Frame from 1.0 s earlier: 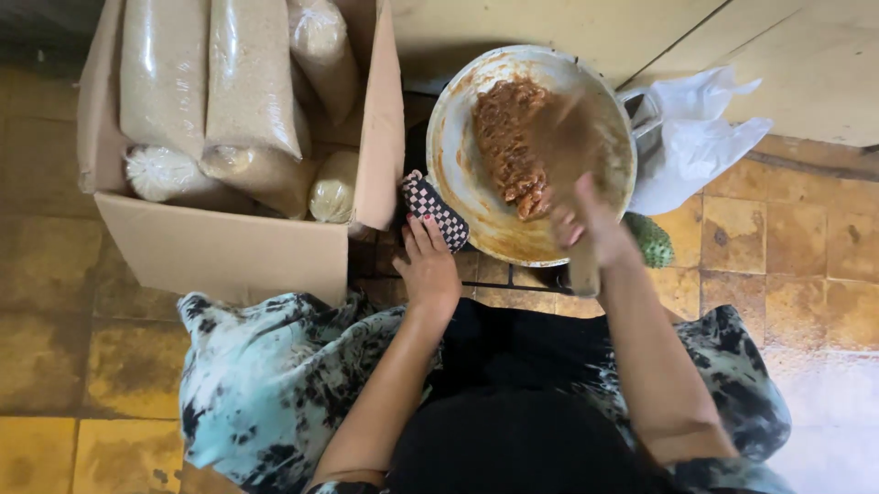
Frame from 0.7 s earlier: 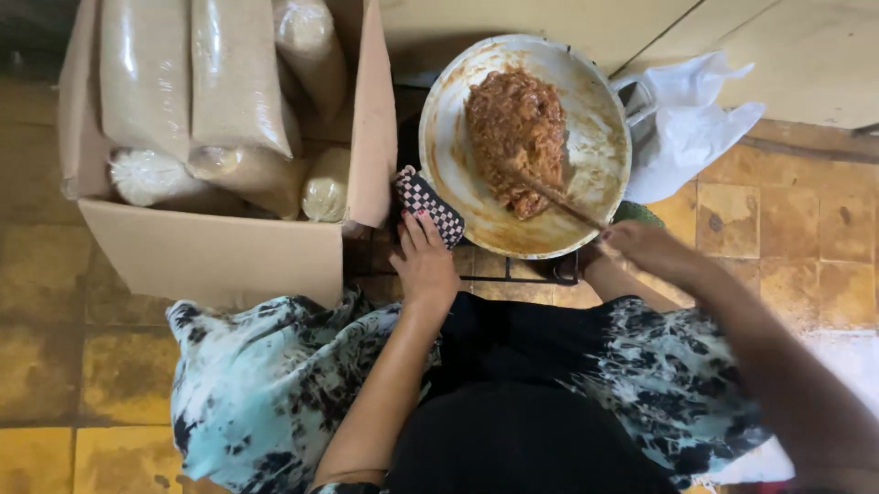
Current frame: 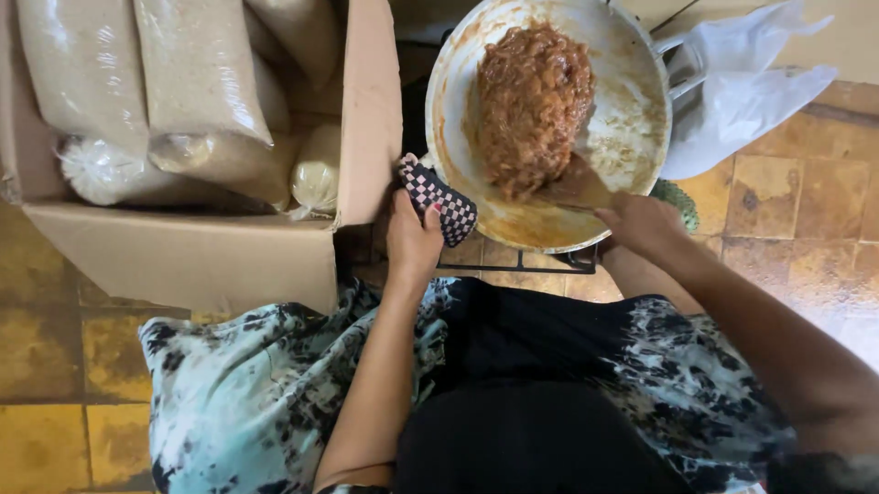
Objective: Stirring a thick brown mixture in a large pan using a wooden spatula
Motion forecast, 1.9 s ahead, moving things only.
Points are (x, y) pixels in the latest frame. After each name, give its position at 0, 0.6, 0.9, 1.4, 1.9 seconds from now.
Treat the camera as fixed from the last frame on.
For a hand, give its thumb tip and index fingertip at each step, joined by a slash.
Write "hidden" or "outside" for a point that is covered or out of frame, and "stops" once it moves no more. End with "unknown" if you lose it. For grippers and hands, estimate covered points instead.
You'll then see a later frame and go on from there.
wooden spatula: (602, 200) (576, 134) (625, 179) (591, 201) (499, 165)
right hand: (596, 209)/(612, 210) (592, 114)/(561, 124) (640, 165)/(605, 177) (622, 223)/(637, 253) (495, 177)/(500, 195)

